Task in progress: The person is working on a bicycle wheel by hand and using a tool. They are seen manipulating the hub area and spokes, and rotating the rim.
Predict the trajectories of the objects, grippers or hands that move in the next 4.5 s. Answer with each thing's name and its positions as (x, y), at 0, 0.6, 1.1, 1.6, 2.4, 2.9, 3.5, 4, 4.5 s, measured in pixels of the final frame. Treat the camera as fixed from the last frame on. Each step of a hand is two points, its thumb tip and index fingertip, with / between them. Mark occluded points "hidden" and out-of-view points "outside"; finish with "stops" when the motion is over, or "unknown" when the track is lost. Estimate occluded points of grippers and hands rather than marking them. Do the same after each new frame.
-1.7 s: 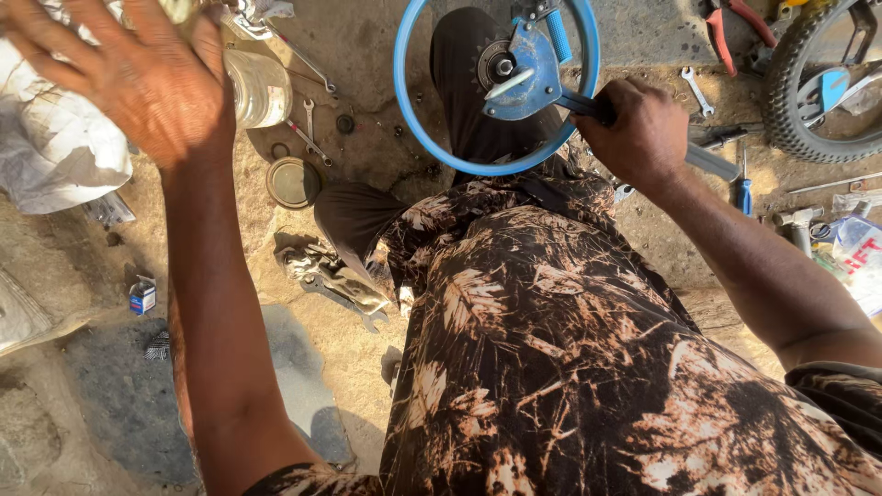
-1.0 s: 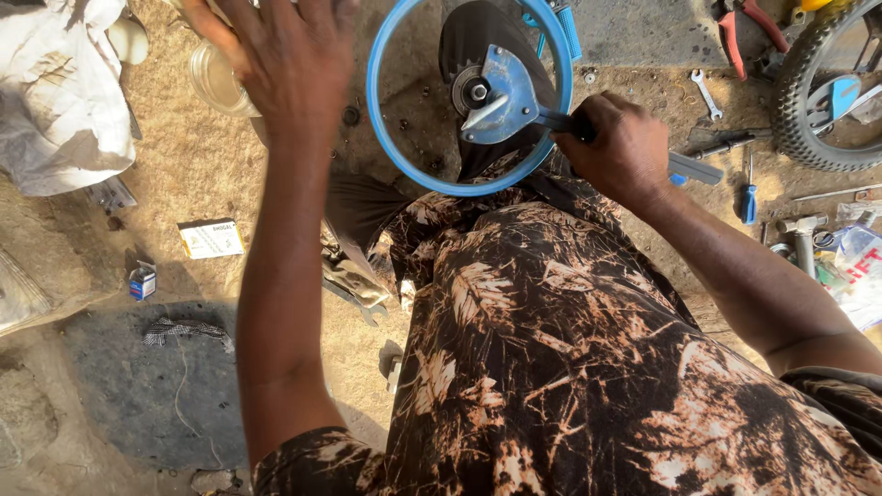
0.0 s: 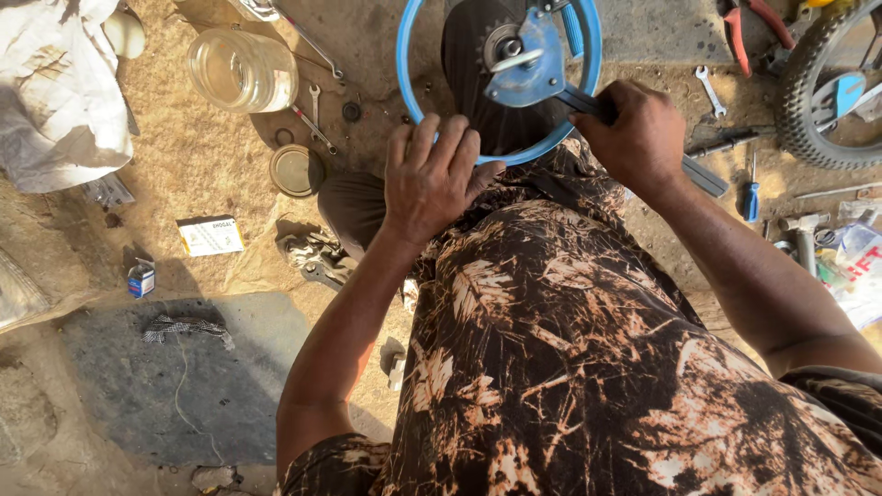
small blue spoked bicycle wheel: (499, 58) (487, 39) (484, 42) (478, 48) (459, 93) (451, 104) (497, 104) (521, 106) (538, 98)
blue freewheel remover with long handle: (558, 91) (557, 80) (551, 85) (545, 93) (556, 112) (640, 103) (638, 153) stops
toothed freewheel sprocket: (504, 50) (508, 21) (506, 26) (501, 34) (498, 90) (639, 53) (641, 106) hidden hidden
left hand: (496, 157)/(460, 121) (431, 128)/(428, 140) (477, 144)/(460, 145) (471, 153)/(447, 135) (401, 94)/(388, 88) (396, 113)/(374, 81) (428, 92)/(424, 52) (460, 86)/(468, 43) (495, 68)/(439, 13)
right hand: (577, 117)/(603, 116) (569, 113)/(592, 116) (565, 117)/(586, 118) (557, 128)/(581, 133) (583, 128)/(600, 124) (632, 121)/(644, 134) (618, 23)/(602, 32) (539, 80)/(530, 71) (586, 110)/(540, 77)

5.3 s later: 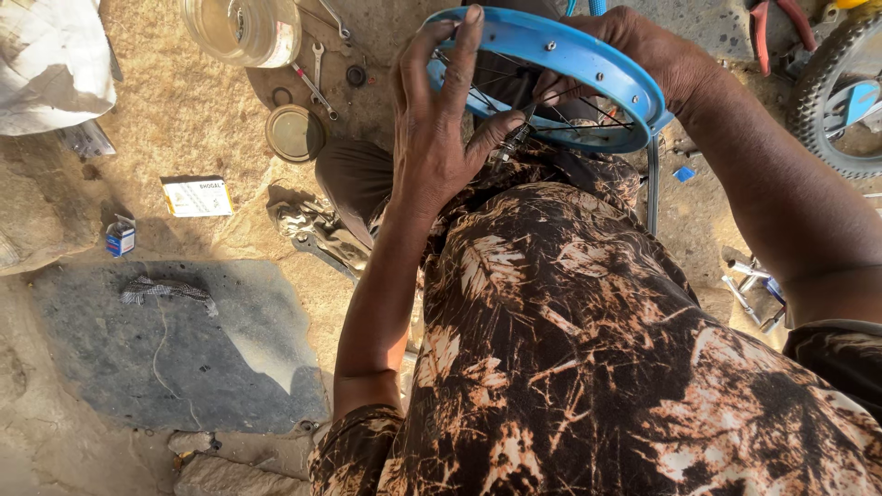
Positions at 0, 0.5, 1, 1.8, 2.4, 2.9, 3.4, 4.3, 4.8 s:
small blue spoked bicycle wheel: (543, 80) (553, 68) (553, 46) (574, 37) (498, 70) (340, 134) (387, 119) (382, 118) (378, 126)
left hand: (523, 129)/(467, 40) (524, 128)/(498, 129) (435, 97)/(419, 101) (469, 76)/(477, 60) (414, 110)/(416, 104) (319, 155)/(318, 157) (376, 126)/(355, 130) (341, 134)/(340, 136) (318, 243)/(303, 224)
right hand: (567, 99)/(548, 83) (602, 87)/(572, 54) (620, 52)/(640, 44) (691, 5)/(683, 3) (577, 52)/(571, 52) (570, 82)/(569, 77) (555, 88)/(573, 91) (486, 70)/outside (475, 53)/(483, 38)

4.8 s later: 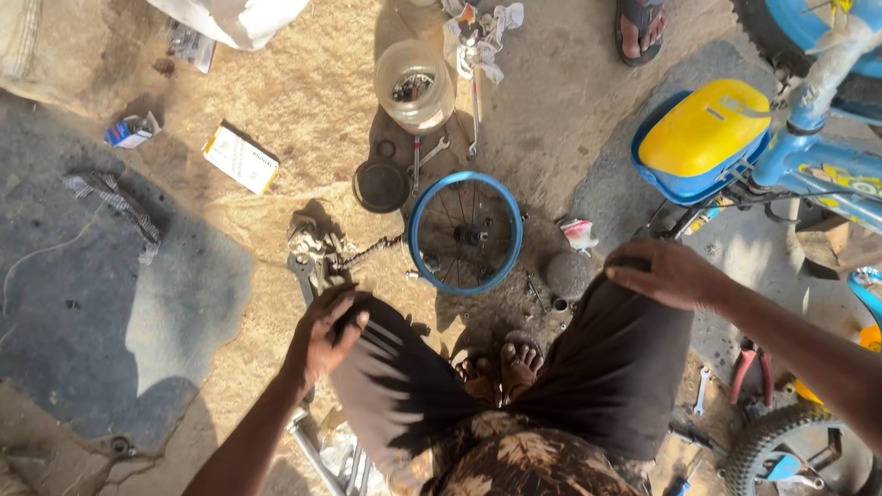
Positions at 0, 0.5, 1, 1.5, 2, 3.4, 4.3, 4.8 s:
left hand: (364, 313)/(364, 287) (367, 440)/(371, 405) outside unknown
right hand: (611, 274)/(612, 263) (623, 357)/(606, 312) outside unknown

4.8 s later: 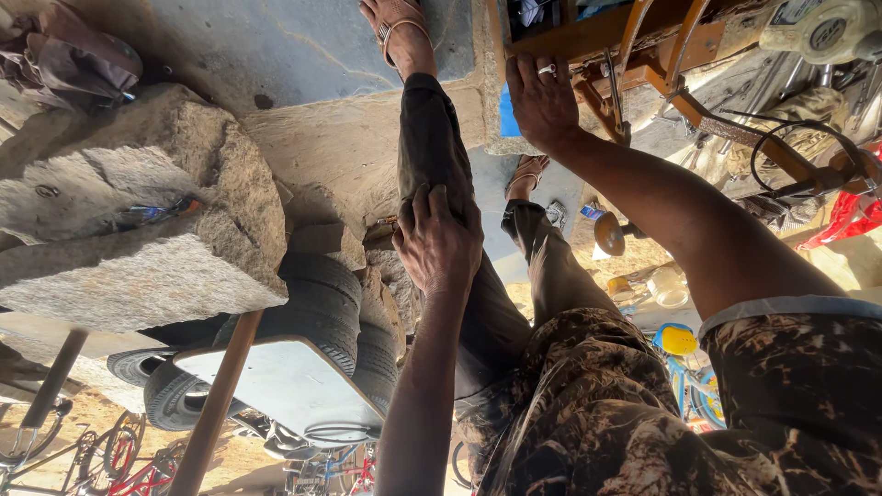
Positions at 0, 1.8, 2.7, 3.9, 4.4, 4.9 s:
wooden box lid with blue tape: (613, 41) (608, 19) stops
left hand: (469, 203)/(438, 186) (474, 325)/(455, 304) (550, 452)/(536, 433) (642, 471)/(641, 458) outside/(628, 487) outside
right hand: (520, 91)/(516, 56) (678, 373)/(672, 362) (532, 460)/(521, 448) outside/(535, 491) outside/(572, 493) outside

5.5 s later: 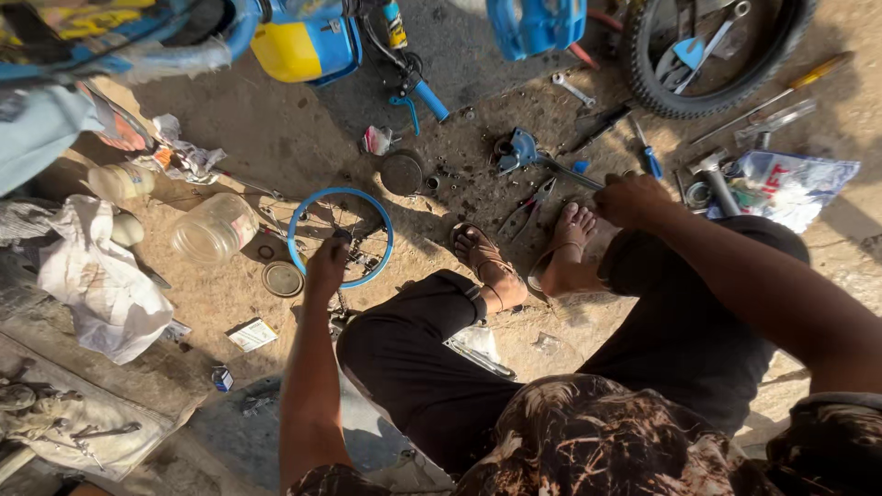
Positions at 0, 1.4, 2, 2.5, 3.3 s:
small blue spoked bicycle wheel: (340, 237) (424, 239) (510, 244) (524, 292) (509, 233)
small metal ring: hidden hidden (579, 272) (607, 304) (559, 251)
left hand: (345, 246)/(341, 241) (407, 252)/(395, 234) (480, 296)/(473, 287) (495, 360)/(488, 352) (481, 244)/(480, 247)
right hand: (595, 211)/(602, 206) (546, 188)/(565, 194) (601, 245)/(554, 242) (625, 289)/(579, 270) (543, 252)/(544, 246)

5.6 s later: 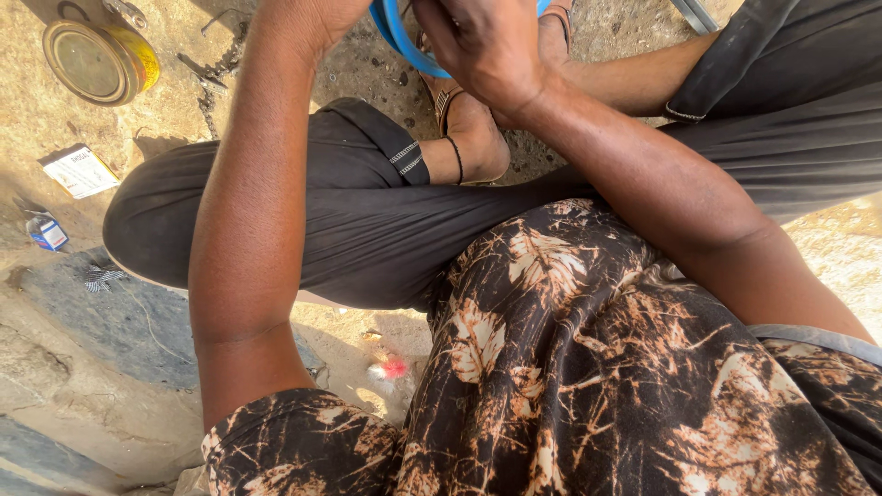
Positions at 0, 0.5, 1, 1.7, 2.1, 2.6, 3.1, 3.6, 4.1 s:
small blue spoked bicycle wheel: (427, 21) (430, 19) (464, 15) (472, 32) (480, 49) (562, 97) (557, 104) stops
small metal ring: hidden hidden hidden outside (541, 55) (728, 129) (698, 176) (699, 181) (691, 181)
right hand: (426, 2)/(422, 7) outside outside (501, 16)/(500, 11) (567, 62)/(549, 45) (653, 126)/(675, 104) (662, 145)/(674, 141) (659, 155)/(676, 149) (663, 161)/(687, 146)

